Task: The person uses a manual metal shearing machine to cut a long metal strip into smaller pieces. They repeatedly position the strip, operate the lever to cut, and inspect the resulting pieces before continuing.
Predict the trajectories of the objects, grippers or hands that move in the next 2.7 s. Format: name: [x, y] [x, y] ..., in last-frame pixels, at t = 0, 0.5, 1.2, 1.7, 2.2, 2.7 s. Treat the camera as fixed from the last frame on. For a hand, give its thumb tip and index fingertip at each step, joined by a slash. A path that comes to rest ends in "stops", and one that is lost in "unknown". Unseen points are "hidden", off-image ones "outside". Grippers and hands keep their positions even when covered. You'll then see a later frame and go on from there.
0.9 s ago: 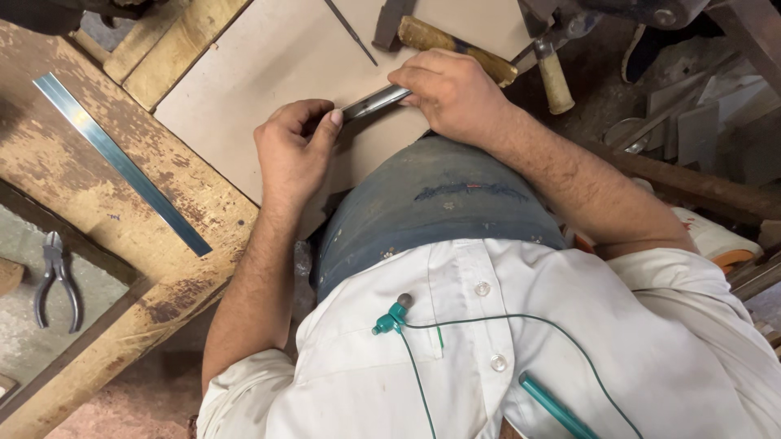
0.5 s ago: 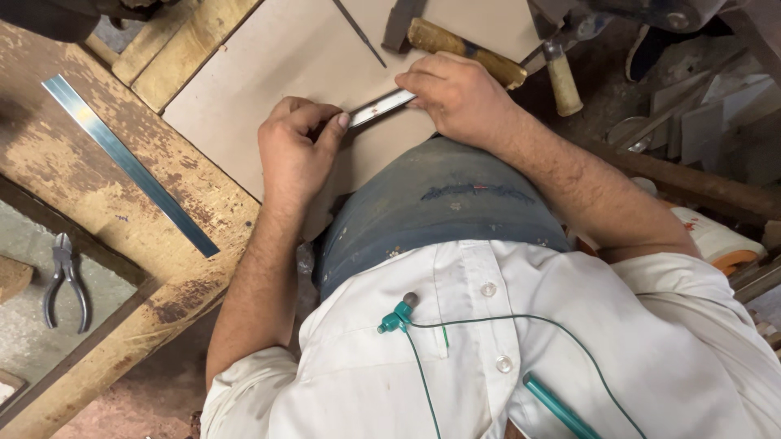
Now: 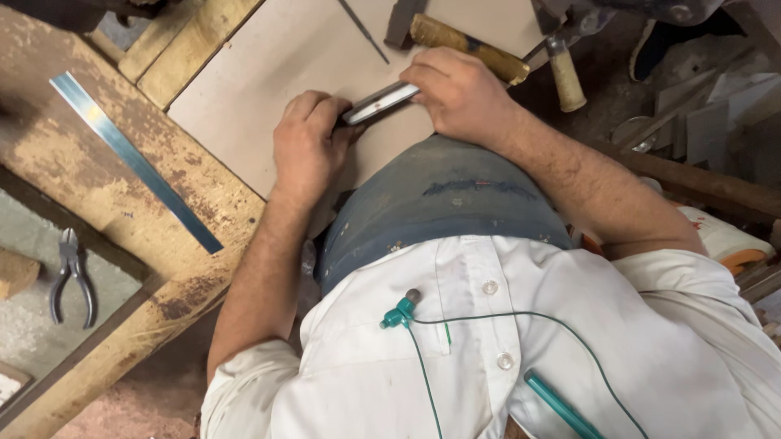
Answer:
short dark blue metal strip: [377, 98] [398, 91] [374, 100] [380, 104] [429, 74] [496, 35]
shiny silver metal piece with hole: [382, 105] [402, 103] [380, 108] [373, 116] [372, 113] hidden
left hand: [357, 124]/[345, 105] [353, 112]/[357, 102] [367, 112]/[357, 90] [360, 116]/[362, 110] [359, 90]/[353, 73] [502, 60]/[493, 34]
right hand: [408, 98]/[400, 77] [441, 89]/[438, 75] [406, 111]/[397, 101] [396, 124]/[389, 112] [413, 117]/[401, 110] [487, 88]/[490, 76]

